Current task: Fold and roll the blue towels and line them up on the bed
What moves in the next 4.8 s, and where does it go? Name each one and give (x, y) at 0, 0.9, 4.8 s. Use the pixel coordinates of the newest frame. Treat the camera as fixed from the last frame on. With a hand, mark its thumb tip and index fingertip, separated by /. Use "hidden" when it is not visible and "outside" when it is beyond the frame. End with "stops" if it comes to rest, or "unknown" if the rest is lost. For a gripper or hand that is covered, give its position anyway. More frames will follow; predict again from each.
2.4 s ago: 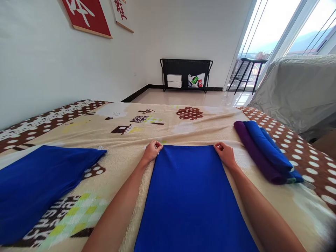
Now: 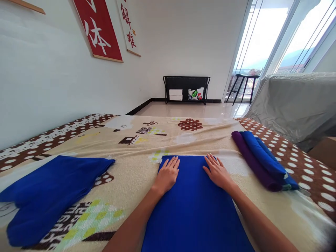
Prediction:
left hand: (179, 170)/(182, 161) (189, 211)/(195, 190) outside/(150, 251)
right hand: (203, 167)/(203, 158) (199, 207)/(190, 189) unknown

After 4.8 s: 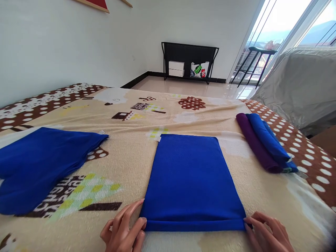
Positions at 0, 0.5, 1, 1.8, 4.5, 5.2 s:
left hand: (139, 227)/(147, 222) (156, 221)/(152, 222) unknown

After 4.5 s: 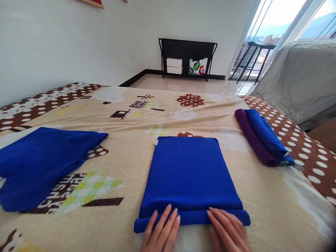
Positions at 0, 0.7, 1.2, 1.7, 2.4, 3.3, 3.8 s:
left hand: (170, 233)/(180, 219) (134, 231)/(148, 212) (136, 223)/(147, 213) unknown
right hand: (215, 226)/(207, 215) (244, 233)/(238, 210) (242, 219)/(239, 207) (244, 221)/(239, 210) (226, 219)/(223, 200) (201, 213)/(201, 194) (202, 210)/(198, 191)

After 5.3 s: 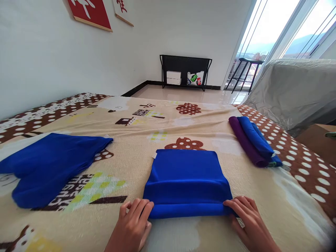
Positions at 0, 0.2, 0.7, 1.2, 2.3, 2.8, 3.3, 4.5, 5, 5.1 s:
left hand: (143, 214)/(155, 206) (143, 219)/(154, 213) (162, 212)/(166, 194) (183, 213)/(189, 196) (158, 210)/(161, 195) (163, 204)/(166, 188) (183, 203)/(184, 188) (181, 199)/(183, 185) (154, 195)/(159, 181) (148, 204)/(157, 191)
right hand: (233, 212)/(224, 204) (231, 215)/(223, 207) (209, 212)/(209, 192) (194, 209)/(190, 193) (219, 205)/(219, 188) (213, 201)/(214, 184) (200, 200)/(197, 186) (205, 196)/(203, 184) (219, 194)/(221, 180) (226, 202)/(224, 188)

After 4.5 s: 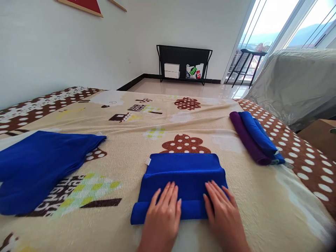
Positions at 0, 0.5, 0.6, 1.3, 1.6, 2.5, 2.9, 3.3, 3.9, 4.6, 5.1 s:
blue towel: (184, 187) (184, 187) (184, 188) (184, 185) (185, 190) (183, 198) (182, 200) (182, 198) (183, 192) (184, 191) (182, 196)
left hand: (179, 202)/(181, 187) (150, 199)/(155, 183) (143, 209)/(153, 195) (138, 214)/(152, 203) (137, 216)/(148, 208) (148, 223)/(155, 205) (148, 180)/(149, 172) (149, 174)/(149, 175) (147, 165)/(145, 167) (170, 180)/(177, 163) (147, 160)/(152, 153)
right hand: (204, 198)/(202, 184) (219, 196)/(221, 180) (227, 204)/(225, 189) (233, 209)/(224, 199) (238, 214)/(229, 207) (222, 211)/(220, 193) (218, 173)/(217, 169) (215, 173)/(214, 170) (215, 162)/(215, 164) (198, 177)/(191, 162) (214, 159)/(210, 152)

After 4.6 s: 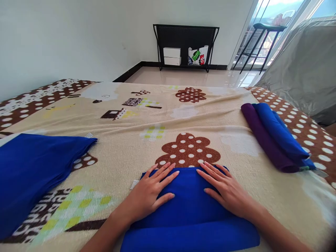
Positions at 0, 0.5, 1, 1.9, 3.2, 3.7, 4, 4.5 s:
blue towel: (189, 211) (187, 213) (188, 218) (187, 224) (189, 233) (189, 222) (188, 221) (189, 234)
left hand: (172, 195)/(180, 173) (144, 169)/(150, 159) outside/(155, 240) outside/(185, 228) outside/(196, 228) (156, 242)/(162, 217) (141, 242)/(153, 221) (149, 243)/(162, 225)
right hand: (207, 190)/(198, 171) (226, 166)/(220, 156) (245, 249)/(234, 233) (218, 251)/(202, 223) (213, 251)/(196, 225) (230, 237)/(224, 214) (242, 236)/(229, 214) (240, 237)/(222, 216)

